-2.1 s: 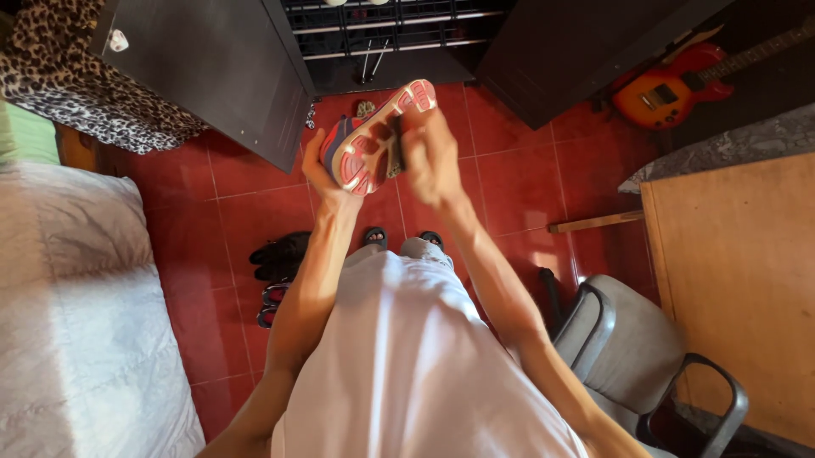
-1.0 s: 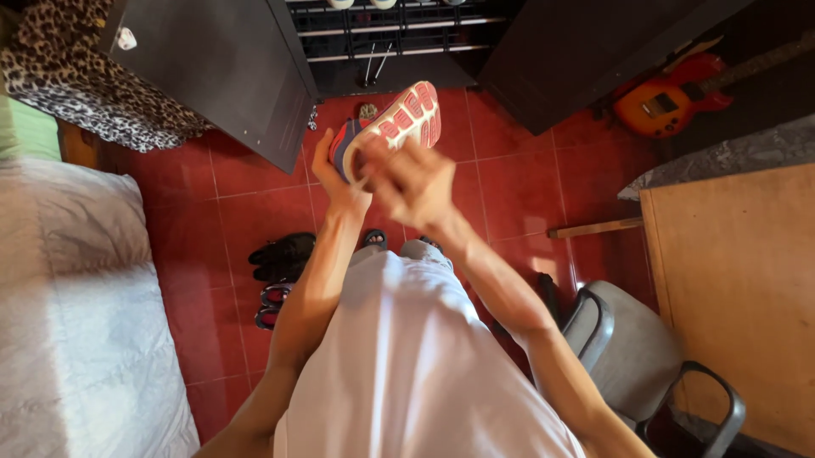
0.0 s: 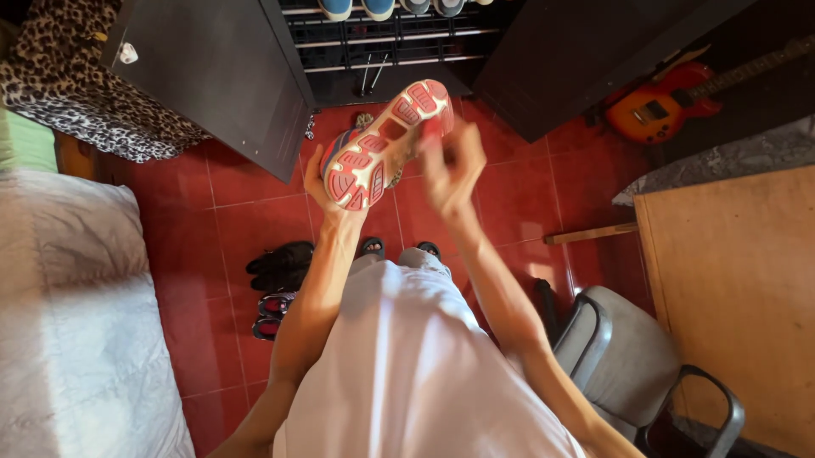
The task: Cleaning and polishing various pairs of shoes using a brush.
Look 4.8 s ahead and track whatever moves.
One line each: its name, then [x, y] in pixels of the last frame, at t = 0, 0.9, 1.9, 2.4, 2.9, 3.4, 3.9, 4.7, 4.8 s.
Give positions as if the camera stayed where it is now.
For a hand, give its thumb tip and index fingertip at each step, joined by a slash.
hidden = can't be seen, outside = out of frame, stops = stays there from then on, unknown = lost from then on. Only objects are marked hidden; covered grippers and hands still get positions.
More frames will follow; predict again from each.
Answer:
red and purple sneaker: [382, 144] [384, 146] [381, 149] [382, 147] [378, 141] [386, 171] [392, 160] [408, 127] [405, 127]
red shoe brush: [432, 134] [463, 103] [444, 108] [446, 97] [368, 178] [469, 121] [467, 155] [474, 162] [474, 163]
left hand: [316, 148]/[352, 131] [313, 149]/[352, 131] [320, 143]/[363, 129] [319, 139]/[360, 126] [320, 138]/[354, 126] [313, 158]/[363, 146] [328, 127]/[320, 142] [337, 115]/[367, 119] [358, 128]/[385, 125]
right hand: [426, 139]/[432, 127] [469, 89]/[469, 84] [444, 104]/[448, 103] [452, 81]/[451, 80] [367, 191]/[377, 169] [478, 105]/[469, 109] [501, 120]/[437, 128] [489, 166]/[473, 140] [468, 174]/[476, 140]

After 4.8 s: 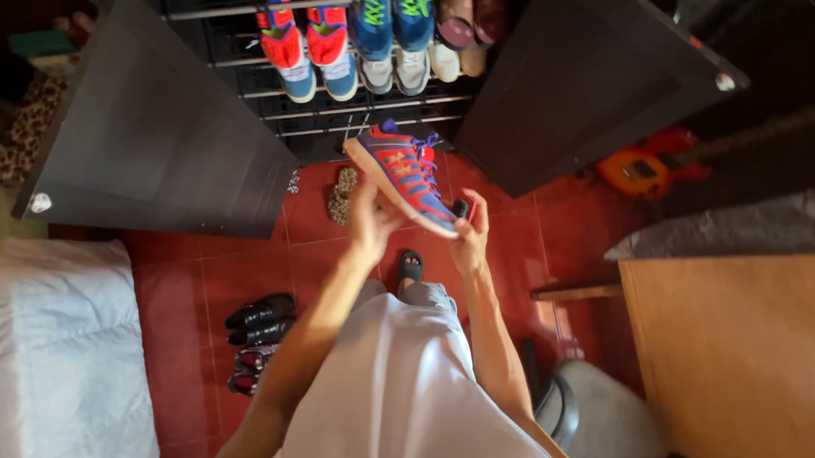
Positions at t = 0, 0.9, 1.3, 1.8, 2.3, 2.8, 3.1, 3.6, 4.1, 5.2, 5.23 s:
red and purple sneaker: [402, 176] [385, 98] [384, 55] [400, 16] outside outside outside outside outside [354, 22] [354, 22]
red shoe brush: [463, 210] [434, 148] [428, 111] [439, 75] [447, 20] outside outside outside outside [300, 226] [296, 236]
left hand: [360, 174]/[384, 173] [375, 125]/[370, 115] [386, 102]/[367, 84] [413, 65]/[376, 45] [421, 8]/outside outside [426, 3]/outside outside outside [292, 288]/[293, 286] [291, 299]/[292, 297]
right hand: [458, 220]/[466, 189] [405, 145]/[434, 125] [404, 108]/[434, 90] [415, 73]/[442, 53] [425, 18]/outside outside outside outside outside [290, 239]/[288, 219] [288, 248]/[286, 228]

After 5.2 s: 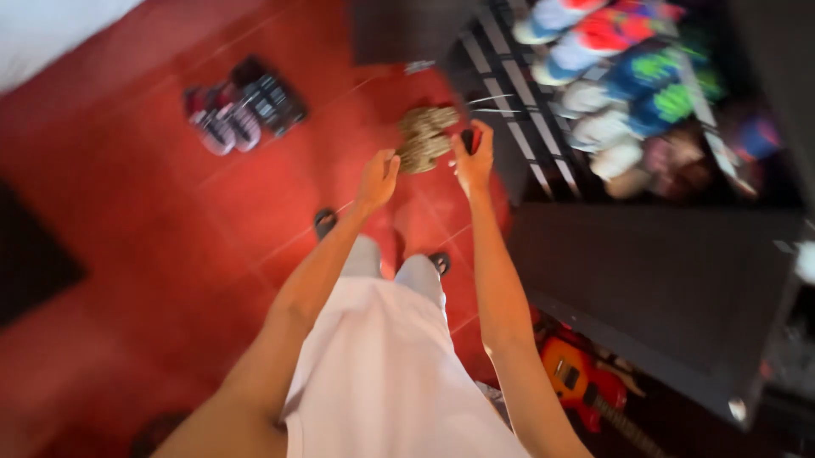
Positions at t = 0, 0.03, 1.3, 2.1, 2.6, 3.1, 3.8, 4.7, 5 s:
red shoe brush: [469, 140] [455, 139] [293, 144] [305, 151] [310, 122] [312, 88] [414, 176] [418, 164] [458, 173]
black leather buckled boot: [276, 93] [276, 93] [276, 93] [267, 95] [261, 96] [298, 56] [418, 98] [453, 162] [433, 144]
left hand: [395, 157]/[392, 152] [384, 161]/[380, 156] [260, 153]/[250, 147] unknown
right hand: [452, 136]/[470, 123] [440, 137]/[458, 123] [283, 145]/[292, 135] [296, 151]/[303, 145] [298, 115]/[310, 110] [302, 72]/[327, 69] [407, 170]/[434, 162] [417, 184]/[421, 183] [462, 188]/[462, 191]

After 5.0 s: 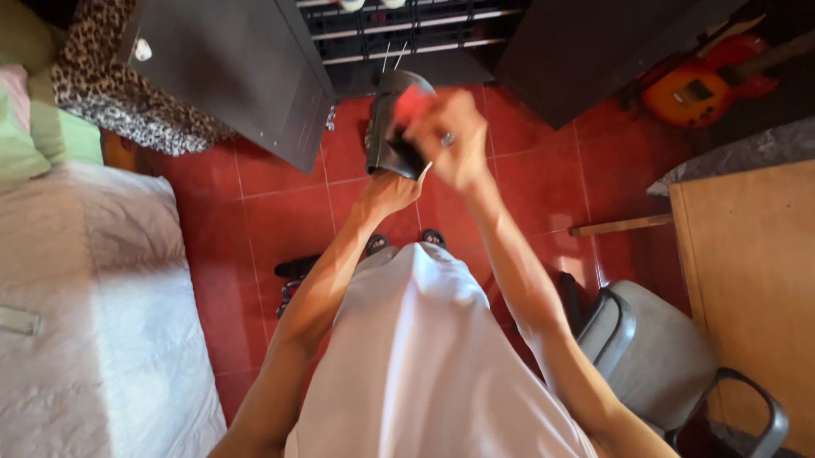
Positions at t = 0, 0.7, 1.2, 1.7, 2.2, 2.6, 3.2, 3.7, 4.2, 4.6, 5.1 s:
red shoe brush: [410, 109] [446, 74] [435, 101] [430, 95] [463, 85] [483, 73] [457, 71] [391, 101] [364, 166] [356, 158] [366, 171]
black leather buckled boot: [396, 125] [407, 131] [399, 135] [397, 135] [369, 128] [377, 124] [370, 119] [367, 105] [378, 101] [390, 93] [384, 93]
left hand: [420, 175]/[426, 157] [424, 177]/[428, 165] [419, 177]/[424, 161] [415, 181]/[418, 167] [397, 160]/[394, 151] [378, 156]/[371, 138] [369, 162]/[362, 148] [348, 160]/[359, 156] [333, 156]/[357, 142] [323, 146]/[360, 121] [316, 139]/[354, 122]
right hand: [426, 112]/[427, 112] [438, 88]/[447, 86] [433, 113]/[440, 106] [424, 111]/[435, 103] [449, 102]/[450, 101] [465, 90]/[467, 89] [451, 85]/[454, 100] [393, 126]/[398, 122] [381, 169]/[385, 168] [370, 170]/[379, 166] [379, 183]/[382, 178]

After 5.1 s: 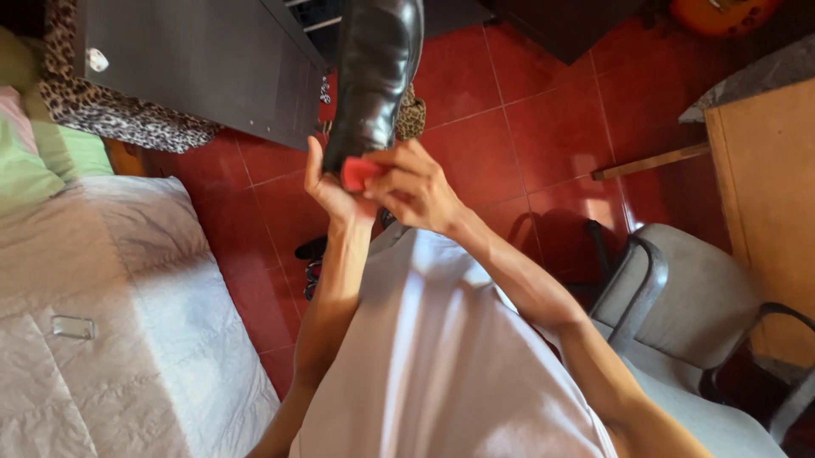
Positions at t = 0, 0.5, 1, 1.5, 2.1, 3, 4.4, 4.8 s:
red shoe brush: [362, 173] [377, 140] [373, 104] [422, 80] outside outside [464, 80] [394, 106]
black leather buckled boot: [374, 83] [388, 85] [390, 84] [372, 85] [381, 92] [373, 99] [362, 87] [362, 77]
left hand: [308, 140]/[347, 117] [327, 146]/[354, 123] [338, 152]/[361, 125] [327, 146]/[348, 122] [344, 151]/[366, 129] [351, 147]/[350, 126] [390, 153]/[366, 117] [359, 121]/[383, 108]
right hand: [377, 184]/[380, 179] [389, 146]/[394, 146] [386, 109]/[396, 113] [413, 95]/[427, 72] [420, 18]/[434, 3] [451, 14]/outside [461, 70]/[465, 54] [390, 115]/[398, 85]

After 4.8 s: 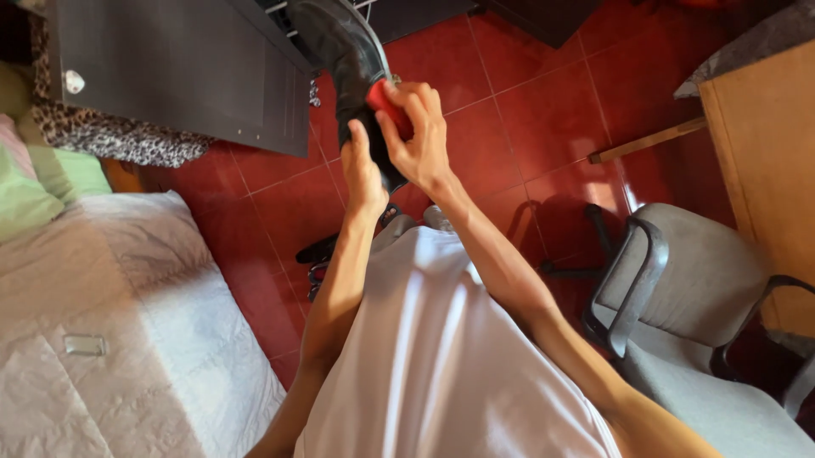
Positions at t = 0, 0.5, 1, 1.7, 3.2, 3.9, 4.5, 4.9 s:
red shoe brush: [386, 106] [380, 122] [366, 152] [384, 139] [368, 59] [349, 96] [382, 165] [387, 150]
black leather buckled boot: [354, 79] [352, 86] [350, 84] [349, 88] [369, 109] [353, 73] [361, 91] [351, 86]
left hand: [352, 122]/[375, 109] [327, 130]/[362, 111] [322, 132]/[355, 107] [319, 127]/[343, 102] [340, 128]/[357, 112] [329, 105]/[349, 85] [337, 128]/[370, 111] [329, 128]/[357, 108]
right hand: [383, 115]/[389, 84] [382, 150]/[377, 132] [381, 160]/[374, 148] [406, 167]/[403, 163] [385, 80]/[366, 48] [384, 113]/[351, 94] [396, 181]/[388, 165] [408, 165]/[401, 164]

